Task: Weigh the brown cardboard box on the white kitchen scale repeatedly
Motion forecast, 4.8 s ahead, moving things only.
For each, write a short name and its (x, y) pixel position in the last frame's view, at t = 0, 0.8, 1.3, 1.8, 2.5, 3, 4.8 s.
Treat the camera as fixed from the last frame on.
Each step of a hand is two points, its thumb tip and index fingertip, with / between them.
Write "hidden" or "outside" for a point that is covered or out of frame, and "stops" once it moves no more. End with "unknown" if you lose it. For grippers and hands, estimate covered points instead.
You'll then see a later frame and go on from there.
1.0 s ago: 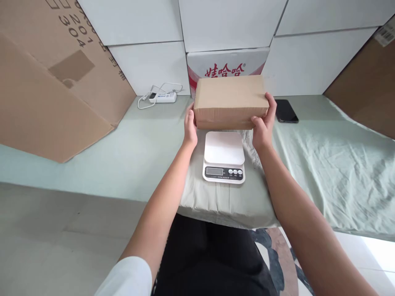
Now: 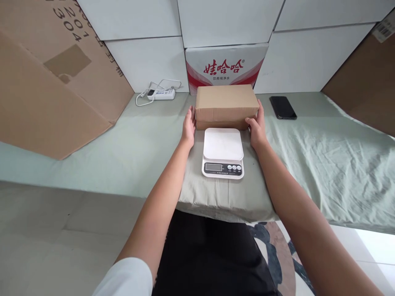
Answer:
small brown cardboard box: (226, 107) (226, 102) (231, 128) (233, 128) (232, 128) (235, 129) (226, 109)
left hand: (186, 107)/(194, 104) (191, 114)/(192, 98) (190, 145)/(195, 128) (187, 147)/(196, 131) (189, 149)/(196, 133) (186, 144)/(197, 133) unknown
right hand: (245, 121)/(251, 103) (281, 106)/(252, 104) (271, 140)/(268, 124) (285, 137)/(271, 137) (278, 133)/(267, 134) (289, 135)/(272, 126) (258, 111)/(250, 106)

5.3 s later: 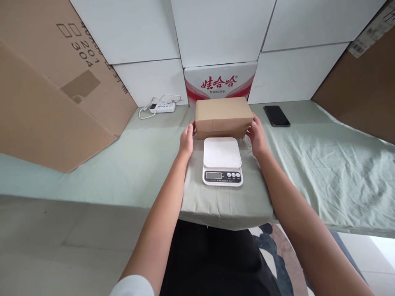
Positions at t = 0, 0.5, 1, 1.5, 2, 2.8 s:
small brown cardboard box: (223, 118) (224, 118) (223, 119) (226, 109) (232, 137) (232, 136)
left hand: (190, 122)/(197, 120) (192, 121)/(197, 120) (193, 121)/(199, 121) (193, 124)/(196, 115) (191, 159)/(195, 139) (188, 158)/(191, 139)

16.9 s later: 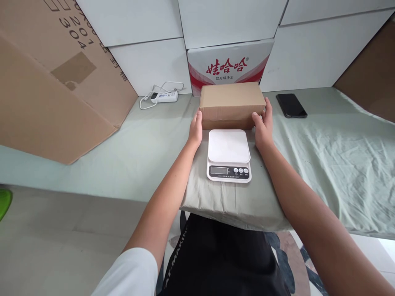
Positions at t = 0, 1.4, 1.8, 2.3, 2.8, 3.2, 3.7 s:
small brown cardboard box: (231, 106) (232, 104) (236, 95) (238, 116) (240, 128) stops
left hand: (197, 110)/(205, 108) (200, 111)/(207, 108) (201, 116)/(205, 105) (195, 138)/(202, 120) (196, 149)/(203, 130) stops
right hand: (252, 116)/(264, 97) (249, 116)/(262, 96) (257, 119)/(280, 88) (260, 139)/(286, 109) (265, 148)/(287, 121) (271, 148)/(287, 120) (276, 146)/(287, 119)

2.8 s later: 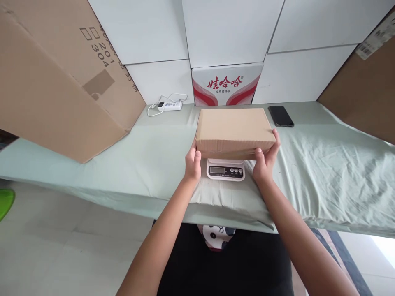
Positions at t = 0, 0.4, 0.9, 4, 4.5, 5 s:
small brown cardboard box: (235, 134) (235, 133) (235, 135) (231, 118) stops
left hand: (198, 150)/(204, 135) (197, 149)/(205, 136) (197, 148)/(204, 135) (198, 120)/(206, 117) stops
right hand: (255, 151)/(272, 129) (259, 151)/(272, 128) (263, 149)/(272, 128) unknown

